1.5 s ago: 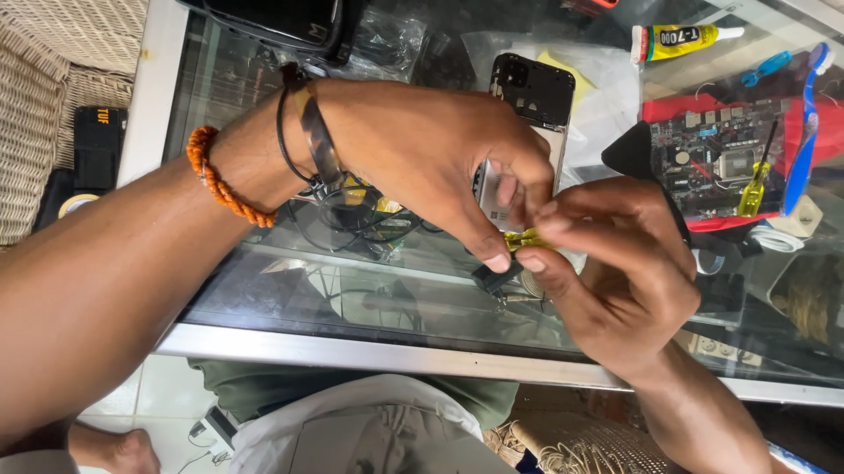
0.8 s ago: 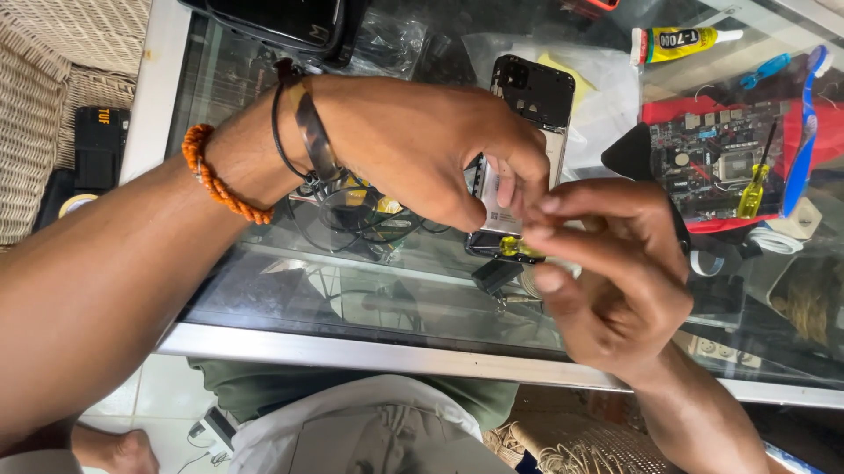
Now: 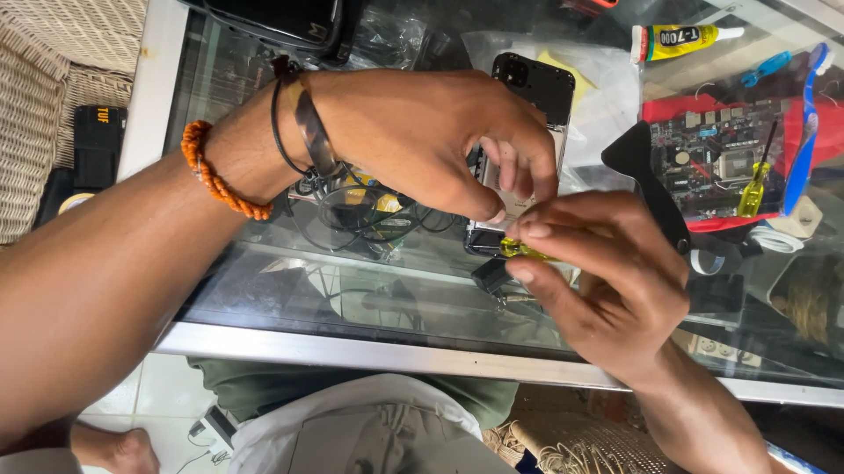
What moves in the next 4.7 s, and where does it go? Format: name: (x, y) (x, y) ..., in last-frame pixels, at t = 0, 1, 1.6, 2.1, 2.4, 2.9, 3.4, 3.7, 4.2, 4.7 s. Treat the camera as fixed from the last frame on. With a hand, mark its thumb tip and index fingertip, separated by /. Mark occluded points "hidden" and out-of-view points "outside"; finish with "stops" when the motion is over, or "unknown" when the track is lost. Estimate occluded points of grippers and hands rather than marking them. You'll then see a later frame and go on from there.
yellow-handled screwdriver: (520, 248) (525, 233) (521, 237) (522, 231) (538, 219) (537, 233) (529, 230) (541, 225) (540, 225) (537, 236)
left hand: (487, 207)/(519, 222) (474, 196)/(520, 199) (479, 198)/(521, 204) (478, 199)/(512, 197) (491, 211)/(530, 219) (515, 264)/(525, 227) (505, 227)/(529, 236) (503, 237)/(513, 223) (509, 257)/(528, 217) (510, 255)/(529, 219)
right hand: (519, 259)/(536, 230) (529, 242)/(547, 215) (528, 238)/(540, 224) (544, 251)/(536, 219) (565, 225)/(568, 203) (530, 254)/(561, 210) (566, 240)/(547, 224) (559, 237)/(582, 204) (551, 241)/(578, 201) (538, 253)/(550, 212)

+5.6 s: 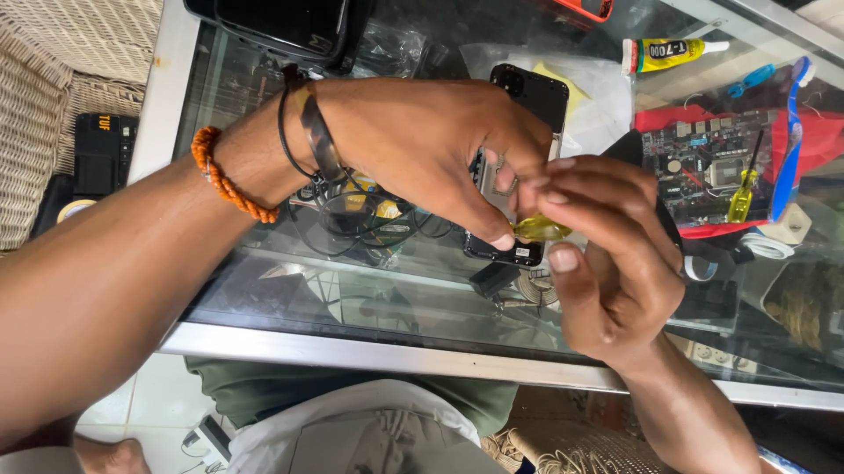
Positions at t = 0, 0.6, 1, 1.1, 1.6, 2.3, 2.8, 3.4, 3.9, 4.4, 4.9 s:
yellow-handled screwdriver: (533, 229) (535, 230) (532, 229) (528, 230) (530, 228) (543, 222) (538, 222) (519, 234) (527, 230) (548, 226) (598, 198)
left hand: (507, 245)/(523, 223) (508, 252)/(523, 222) (507, 251)/(523, 219) (509, 260)/(521, 224) (515, 259)/(521, 223) (507, 236)/(505, 215) (509, 249)/(519, 226) (485, 181)/(527, 199) (496, 175)/(529, 188) (496, 171)/(526, 185) (504, 221)/(512, 212)
right hand: (560, 244)/(548, 203) (540, 252)/(554, 204) (546, 245)/(545, 207) (532, 248)/(545, 215) (535, 246)/(546, 213) (556, 236)/(570, 184) (552, 235)/(560, 192) (523, 244)/(537, 221) (539, 243)/(565, 201) (554, 235)/(567, 202) (612, 208)/(655, 171)

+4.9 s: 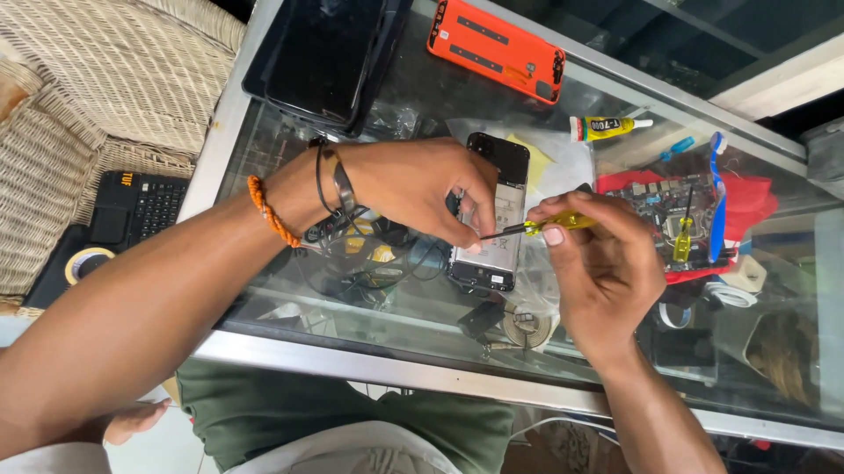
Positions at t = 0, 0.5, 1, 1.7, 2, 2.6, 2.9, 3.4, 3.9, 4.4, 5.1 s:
yellow-handled screwdriver: (541, 225) (629, 198) (728, 167) (798, 171) (798, 171) (614, 227) (525, 278) (495, 277) (494, 277) (525, 266) (698, 200)
left hand: (476, 249)/(483, 243) (487, 198)/(486, 198) (514, 173)/(510, 171) (607, 179)/(603, 187) (605, 188)/(610, 186) (482, 222)/(497, 209) (467, 258)/(486, 226) (463, 259)/(481, 226) (463, 262)/(484, 227) (451, 247)/(488, 253) (500, 229)/(494, 220)
right hand: (552, 233)/(577, 204) (655, 195)/(701, 181) (761, 165)/(809, 150) (829, 163)/outside (832, 163)/outside (642, 221)/(678, 207) (537, 283)/(556, 264) (506, 289)/(518, 274) (505, 287)/(517, 270) (542, 276)/(558, 258) (727, 199)/(774, 190)

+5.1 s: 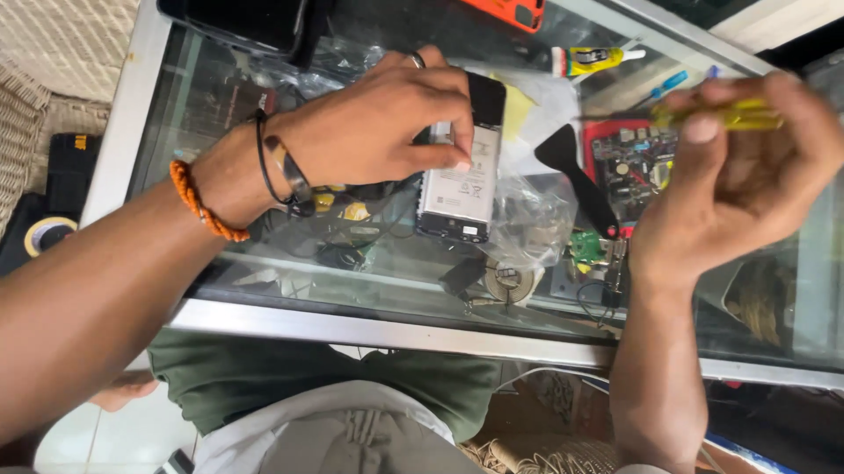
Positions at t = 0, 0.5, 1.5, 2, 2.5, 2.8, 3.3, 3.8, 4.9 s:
yellow-handled screwdriver: (679, 117) (775, 88) (655, 128) (521, 194) (518, 191) (516, 193) (515, 195) (521, 197) (520, 204)
left hand: (466, 169)/(460, 160) (577, 115)/(572, 127) (476, 159)/(498, 144) (458, 215)/(481, 168) stops
right hand: (712, 115)/(764, 96) (818, 83)/outside (679, 115)/(713, 99) (524, 187)/(530, 170) (519, 187)/(526, 173) (518, 188)/(525, 177) (516, 190)/(523, 177) (535, 200)/(518, 176) (523, 198)/(516, 175)

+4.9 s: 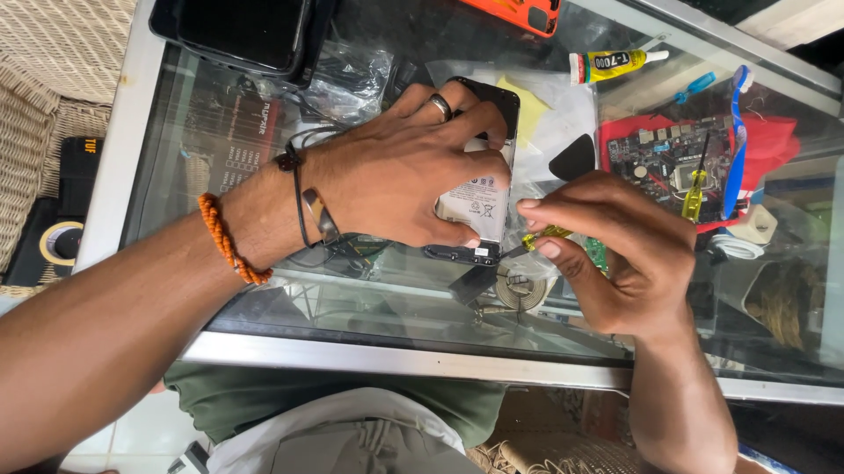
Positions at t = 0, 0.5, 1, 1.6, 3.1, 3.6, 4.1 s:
right hand: (540, 232)/(532, 207) (538, 235)/(531, 215) (574, 240)/(550, 243) (551, 229)/(563, 206) (537, 231)/(541, 209) stops

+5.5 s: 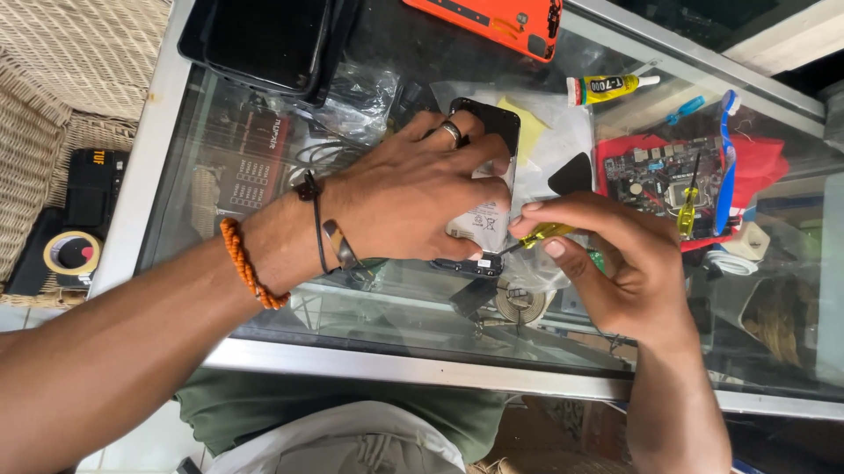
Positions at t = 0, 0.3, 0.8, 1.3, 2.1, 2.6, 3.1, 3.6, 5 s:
right hand: (545, 237)/(531, 214) (560, 235)/(556, 205) (546, 232)/(531, 205) (549, 230)/(536, 206) (550, 238)/(538, 221) (548, 236)/(535, 222) (546, 240)/(534, 223) (546, 241)/(531, 234) (527, 257)/(526, 223)

